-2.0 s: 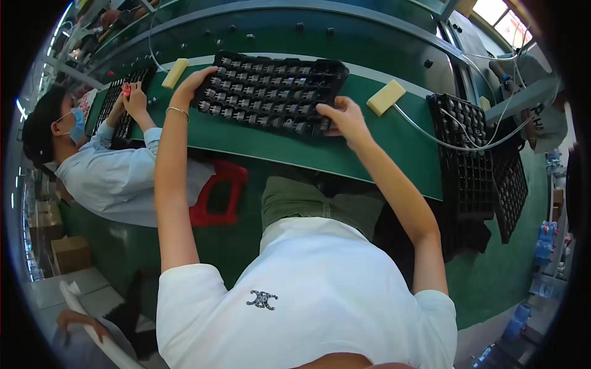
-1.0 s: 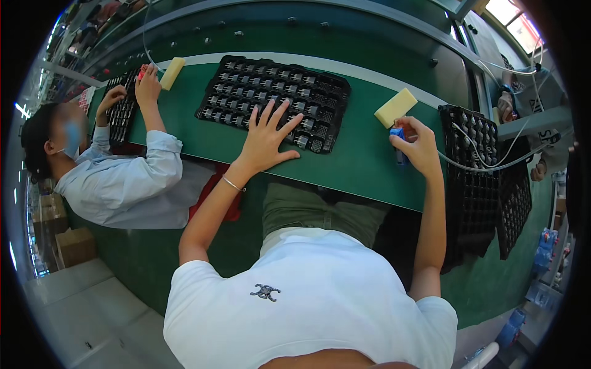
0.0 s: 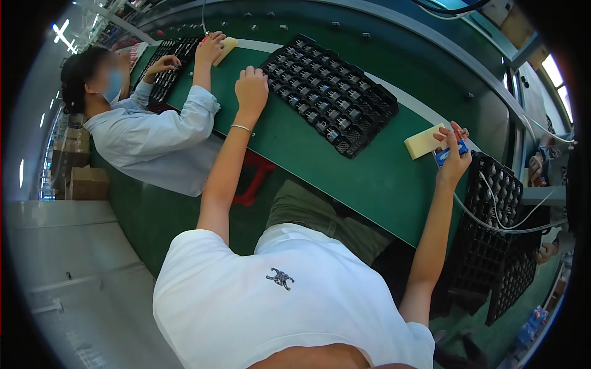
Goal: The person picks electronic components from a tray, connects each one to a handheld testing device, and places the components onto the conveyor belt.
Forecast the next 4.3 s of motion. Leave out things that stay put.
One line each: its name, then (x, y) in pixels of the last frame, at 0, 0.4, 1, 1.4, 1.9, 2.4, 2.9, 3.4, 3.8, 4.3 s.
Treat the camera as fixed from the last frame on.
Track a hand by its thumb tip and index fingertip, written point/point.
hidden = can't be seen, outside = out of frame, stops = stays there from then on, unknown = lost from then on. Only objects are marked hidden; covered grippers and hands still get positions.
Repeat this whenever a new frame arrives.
blue handheld tester: (450, 150) (450, 151) (423, 149) (414, 146) (433, 144) (445, 142) (441, 141) stops
small grey plug component: hidden (264, 70) (401, 143) (400, 145) (416, 136) hidden hidden hidden hidden hidden
left hand: (267, 77)/(260, 77) (264, 67)/(260, 70) (398, 145)/(396, 138) (398, 149)/(392, 141) (358, 116)/(351, 106) (268, 81)/(259, 80) (267, 76)/(263, 72) (403, 202)/(388, 205) outside/(426, 348) (403, 366)/(410, 344)
right hand: (451, 132)/(450, 124) (457, 133)/(453, 123) (440, 134)/(425, 126) (422, 133)/(415, 130) (434, 136)/(430, 129) (434, 138)/(448, 134) (432, 139)/(446, 134) (428, 138)/(441, 137) stops

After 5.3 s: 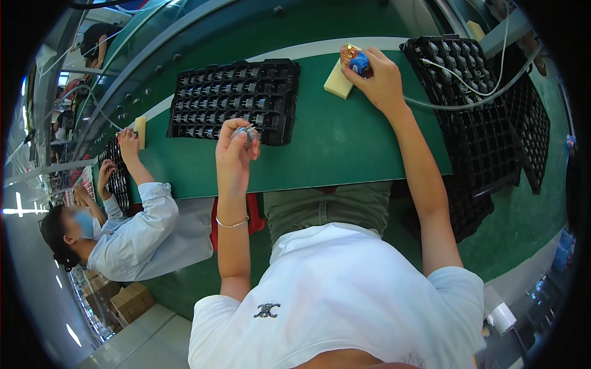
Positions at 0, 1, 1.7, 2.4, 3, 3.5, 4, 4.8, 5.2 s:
blue handheld tester: (356, 61) (329, 30) (316, 94) (369, 59) (358, 59) (342, 12) (334, 17) (328, 87) (364, 60)
small grey plug component: (246, 136) (261, 107) (292, 111) hidden hidden outside (322, 5) (297, 23) (297, 23)
small grey plug component: hidden hidden hidden hidden (186, 106) (243, 117) (259, 110) (299, 102) hidden
left hand: (243, 132)/(247, 125) (271, 112)/(262, 105) (303, 121)/(289, 109) (178, 117)/(174, 118) (180, 104)/(182, 105) (237, 112)/(251, 101) (271, 107)/(268, 99) (276, 116)/(270, 107) (196, 129)/(186, 134)
right hand: (346, 67)/(358, 58) (317, 35)/(317, 31) (309, 94)/(302, 92) (355, 64)/(366, 50) (347, 66)/(357, 54) (331, 18)/(341, 7) (320, 21)/(323, 18) (321, 88)/(316, 85) (351, 67)/(362, 50)

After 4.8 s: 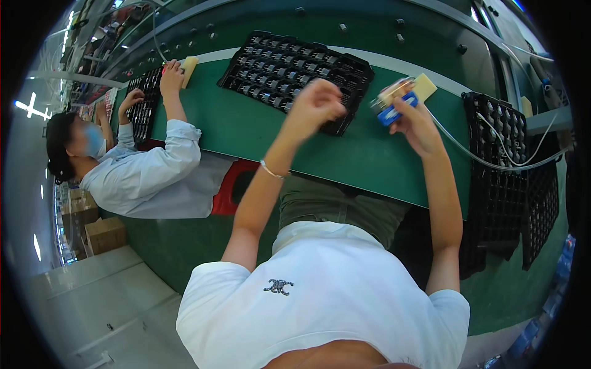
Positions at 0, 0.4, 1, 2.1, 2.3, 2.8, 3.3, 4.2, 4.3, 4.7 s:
blue handheld tester: (396, 102) (431, 93) (428, 91) (421, 33) (424, 33) (396, 89) (424, 90) stops
small grey plug component: (377, 104) hidden hidden hidden hidden (410, 38) stops
small grey plug component: hidden hidden (241, 82) (326, 100) (337, 97) (376, 88) (405, 85) hidden hidden hidden
small grey plug component: hidden hidden hidden hidden hidden hidden hidden (261, 53) (268, 55) (306, 76)
left hand: (342, 108)/(338, 97) (248, 89)/(236, 90) (242, 80)/(240, 78) (308, 98)/(322, 90) (324, 97)/(333, 86) (369, 95)/(365, 82) (287, 63)/(280, 56) (249, 50)/(254, 51) (257, 52)/(265, 52) (295, 67)/(317, 66)
right hand: (392, 101)/(385, 96) (419, 94)/(432, 83) (418, 94)/(431, 83) (413, 37)/(426, 34) (410, 34)/(423, 31) (387, 82)/(384, 74) (426, 84)/(415, 84) (415, 92)/(428, 82) stops

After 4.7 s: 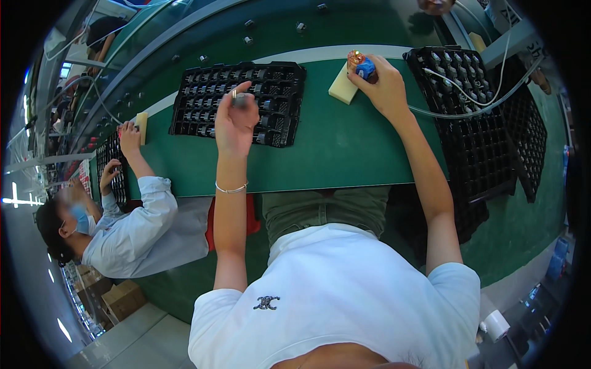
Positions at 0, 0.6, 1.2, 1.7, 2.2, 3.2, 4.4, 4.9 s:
blue handheld tester: (362, 66) (360, 47) (346, 12) (322, 91) (338, 85) (361, 67) (343, 11) (323, 86)
small grey plug component: (240, 100) (263, 121) (257, 115) (283, 110) (304, 99) hidden hidden (303, 29)
small grey plug component: hidden hidden hidden hidden hidden (198, 76) (273, 115) (300, 99)
left hand: (226, 95)/(247, 85) (260, 116)/(274, 111) (275, 112)/(267, 109) (300, 108)/(290, 103) (269, 98)/(266, 90) (187, 79)/(193, 78) (266, 116)/(272, 105) (301, 105)/(297, 98)
right hand: (350, 75)/(361, 59) (347, 52)/(358, 39) (331, 17)/(341, 10) (313, 85)/(307, 85) (333, 82)/(330, 78) (351, 75)/(361, 60) (334, 18)/(346, 13) (312, 85)/(309, 75)

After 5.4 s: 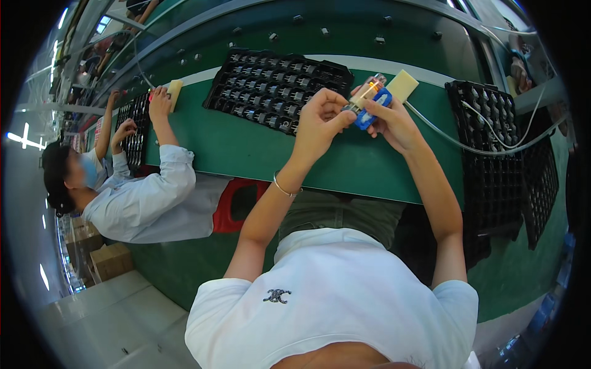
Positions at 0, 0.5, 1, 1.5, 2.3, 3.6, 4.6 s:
blue handheld tester: (371, 102) (420, 90) (407, 86) (408, 86) (402, 28) (416, 89) (411, 85)
small grey plug component: (351, 109) hidden hidden hidden hidden (327, 31) (327, 31)
small grey plug component: hidden hidden (245, 63) (300, 103) (322, 110) (403, 86) hidden
left hand: (354, 115)/(346, 106) (238, 65)/(230, 70) (239, 56)/(243, 58) (292, 92)/(307, 97) (324, 114)/(319, 105) (233, 56)/(233, 52) (272, 74)/(289, 77)
right hand: (364, 101)/(358, 96) (407, 88)/(419, 76) (398, 90)/(411, 79) (397, 90)/(409, 78) (390, 31)/(399, 27) (407, 84)/(413, 78) (399, 88)/(413, 78)

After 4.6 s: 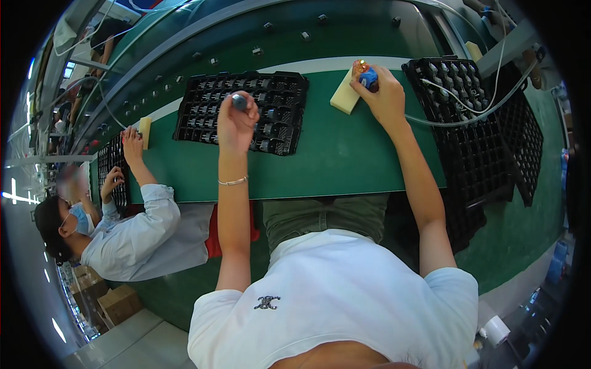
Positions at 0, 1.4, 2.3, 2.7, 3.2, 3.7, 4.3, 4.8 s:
blue handheld tester: (366, 76) (357, 76) (360, 76) (356, 75) (356, 75) (351, 46) (331, 24) (327, 83)
small grey plug component: (239, 101) (266, 113) (277, 116) (277, 117) (276, 116) (279, 117) (283, 111) (303, 96)
left hand: (229, 96)/(245, 95) (257, 104)/(270, 107) (270, 104)/(280, 110) (269, 104)/(279, 110) (267, 104)/(278, 110) (272, 106)/(281, 112) (277, 103)/(286, 108) (293, 89)/(306, 94)
right hand: (354, 81)/(367, 68) (353, 86)/(363, 74) (356, 87)/(370, 83) (354, 86)/(367, 80) (353, 87)/(366, 81) (345, 56)/(357, 51) (326, 34)/(336, 30) (315, 82)/(315, 71)

